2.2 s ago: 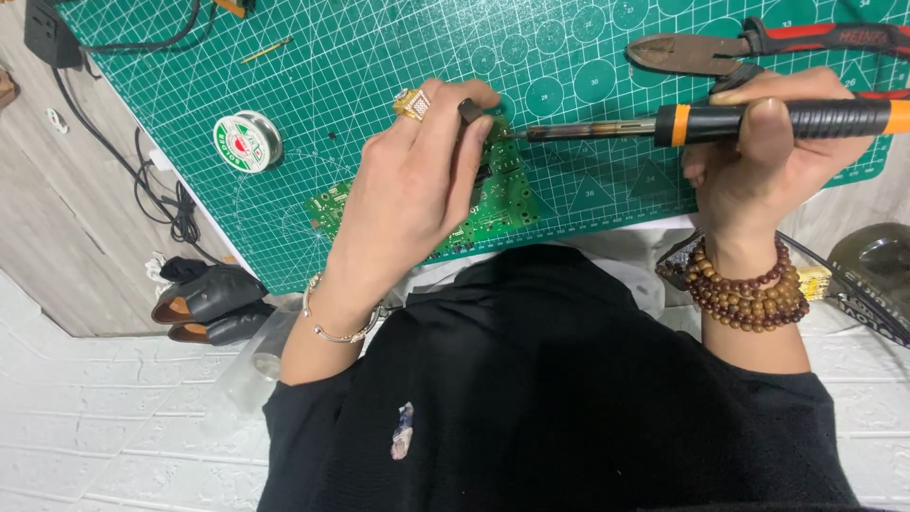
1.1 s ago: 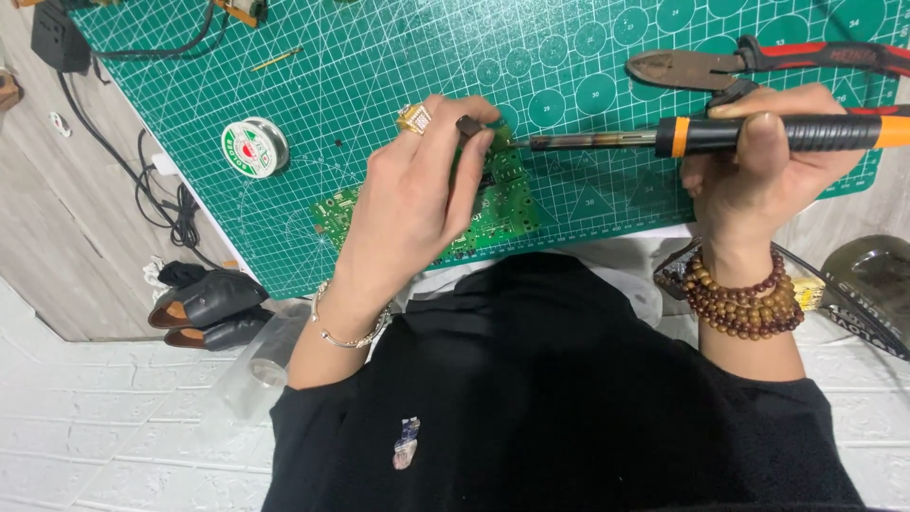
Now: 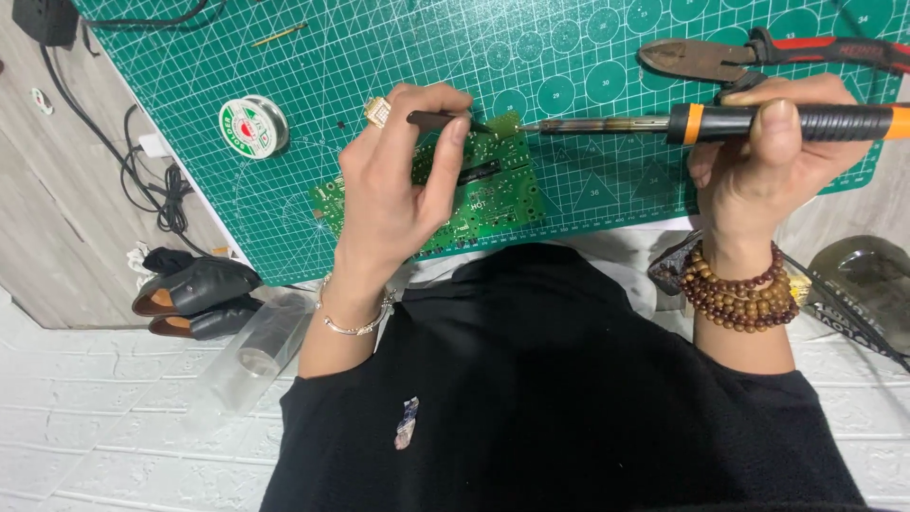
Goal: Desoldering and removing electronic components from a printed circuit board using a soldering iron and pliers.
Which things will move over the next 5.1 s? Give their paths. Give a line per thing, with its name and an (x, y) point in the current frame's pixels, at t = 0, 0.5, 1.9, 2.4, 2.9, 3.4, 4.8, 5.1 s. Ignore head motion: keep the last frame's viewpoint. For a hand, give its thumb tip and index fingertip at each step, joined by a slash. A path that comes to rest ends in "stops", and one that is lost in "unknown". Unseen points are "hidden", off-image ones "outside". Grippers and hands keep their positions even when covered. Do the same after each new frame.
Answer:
black and orange soldering iron: (718, 124) (733, 120) (736, 116) (744, 116) (754, 89) (770, 70) (767, 24) (759, 32)
black tweezers: (444, 121) (410, 111) (326, 161) (317, 165) (318, 190) (350, 251) (357, 164) (352, 167)
small green circuit board: (452, 199) (452, 199) (452, 199) (452, 199) (452, 199) (452, 199) (523, 119) (514, 129)
left hand: (464, 122)/(463, 104) (432, 107)/(424, 87) (342, 154)/(331, 137) (330, 159)/(318, 143) (320, 184)/(321, 167) (352, 244)/(353, 235) (353, 162)/(363, 142) (349, 166)/(357, 143)
right hand: (776, 105)/(745, 103) (790, 102)/(768, 108) (818, 96)/(783, 107) (832, 95)/(803, 107) (852, 47)/(799, 70) (877, 26)/(819, 44) (894, 44)/(822, 9) (889, 48)/(806, 22)

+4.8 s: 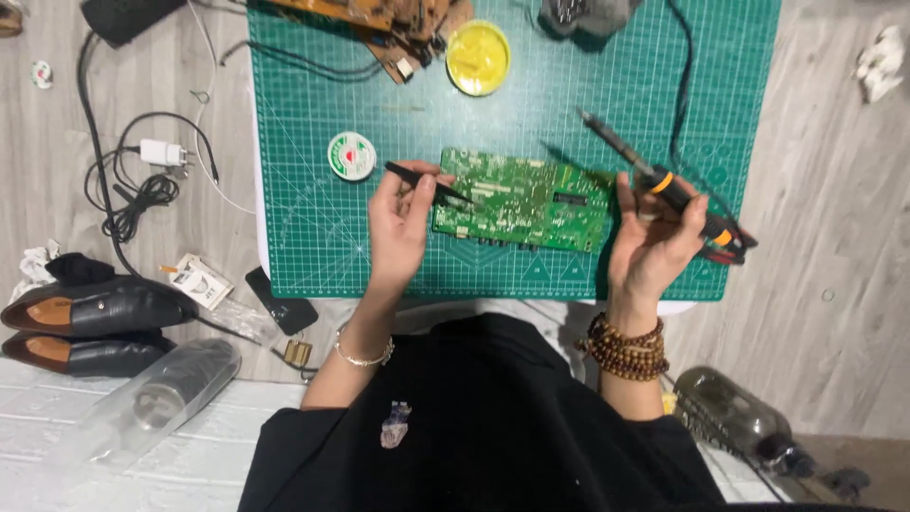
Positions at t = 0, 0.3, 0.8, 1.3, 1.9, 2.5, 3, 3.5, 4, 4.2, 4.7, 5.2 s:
black and orange soldering iron: (661, 182) (662, 180) (641, 184) (667, 177) (649, 177) (647, 205) (655, 208) (653, 218) (654, 216) (652, 211) (654, 212) (659, 215)
black tweezers: (428, 183) (425, 184) (381, 206) (372, 211) (381, 198) (395, 201) (384, 218) (381, 213) (400, 232) (389, 232) (397, 237) (410, 233)
small green circuit board: (523, 201) (517, 205) (501, 207) (513, 189) (511, 186) (504, 182) stops
left hand: (428, 180)/(437, 171) (426, 181)/(434, 170) (371, 199)/(384, 189) (358, 201)/(372, 190) (368, 190)/(377, 179) (404, 200)/(400, 193) (388, 200)/(408, 205) (386, 200)/(413, 205) (386, 205)/(412, 220) (392, 205)/(413, 227) (401, 211)/(420, 243) (405, 201)/(422, 235)
right hand: (711, 201)/(682, 183) (712, 197)/(679, 182) (695, 198)/(662, 182) (715, 194)/(684, 186) (698, 191)/(665, 181) (702, 209)/(673, 202) (700, 208)/(681, 213) (695, 212)/(677, 221) (704, 212)/(674, 213) (701, 208)/(672, 209) (706, 207)/(678, 211) (712, 211)/(681, 210)

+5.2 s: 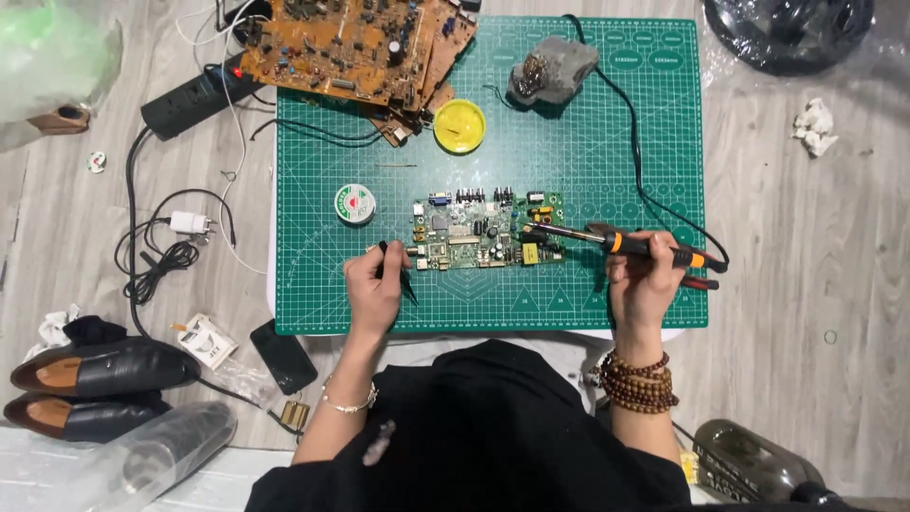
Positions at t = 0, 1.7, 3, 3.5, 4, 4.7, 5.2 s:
black tweezers: (398, 270) hidden hidden hidden (375, 232) hidden hidden
left hand: (393, 241)/(410, 273) outside (508, 369)/(511, 363) (421, 236)/(439, 210) (458, 283)/(446, 190) (396, 141)/(363, 79) (385, 86)/(341, 38)

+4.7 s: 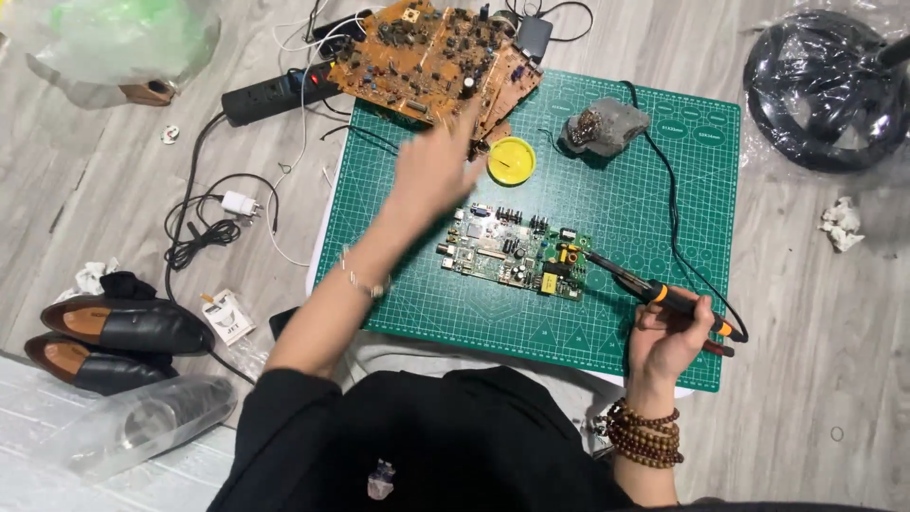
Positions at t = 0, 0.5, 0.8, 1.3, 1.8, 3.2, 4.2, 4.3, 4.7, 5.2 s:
large orange circuit board with green underside: (421, 61) (421, 61) (421, 61) (421, 61) (421, 61) (426, 58) (424, 45) (424, 59) (425, 106) (420, 103)
left hand: (484, 158)/(473, 101) (484, 112)/(460, 66) (488, 188)/(481, 150) (496, 357)/(508, 340) (540, 470)/(532, 486) (435, 86)/(431, 72) (404, 48)/(405, 30) unknown
right hand: (712, 298)/(679, 289) (710, 295)/(677, 287) (710, 294)/(677, 281) (712, 307)/(678, 290) (708, 313)/(679, 301) (695, 306)/(667, 295) (702, 303)/(672, 292) stops

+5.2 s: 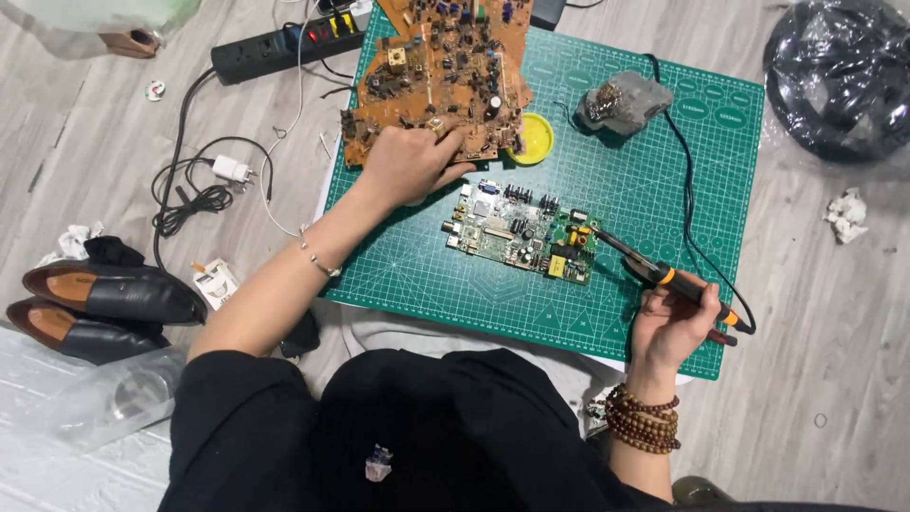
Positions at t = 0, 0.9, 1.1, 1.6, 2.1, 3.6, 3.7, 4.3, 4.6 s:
black and orange soldering iron: (667, 276) (669, 280) (669, 279) (673, 274) (700, 188) (699, 169) (700, 168) (690, 176) (683, 177)
left hand: (471, 159)/(458, 135) (483, 254)/(482, 248) stops
right hand: (720, 291)/(687, 275) (725, 294)/(690, 278) (726, 295)/(691, 278) (725, 290)/(695, 272) (747, 219)/(721, 195) (746, 205)/(716, 203) (748, 204)/(718, 201) (738, 216)/(701, 210) (738, 222)/(679, 208)

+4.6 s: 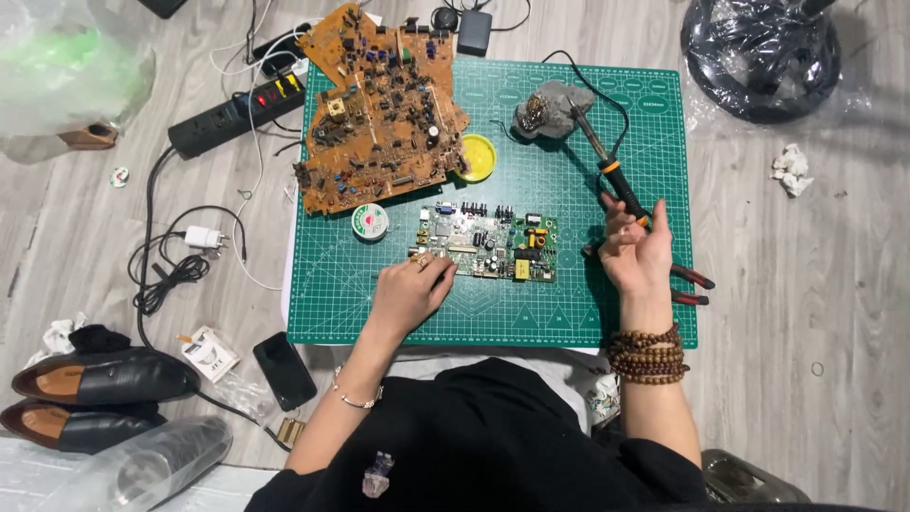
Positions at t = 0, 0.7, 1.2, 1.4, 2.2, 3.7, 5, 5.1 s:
large orange circuit board with green underside: (380, 118) (380, 118) (380, 118) (380, 118) (365, 112) (354, 124) outside outside
brown circuit board: hidden hidden hidden hidden hidden (317, 96) (375, 73) (378, 60)
left hand: (450, 266)/(448, 264) (449, 265)/(446, 265) (449, 268)/(440, 275) (448, 267)/(439, 274) (443, 262)/(435, 274) (441, 263)/(432, 282) (323, 18)/(309, 34) (329, 25)/(310, 44)
right hand: (666, 198)/(614, 195) (580, 241)/(583, 222) (514, 303)/(515, 274) (493, 228)/(499, 184) (437, 170)/(393, 124) (479, 187)/(453, 137) (700, 62)/(718, 65) (696, 81)/(710, 75)

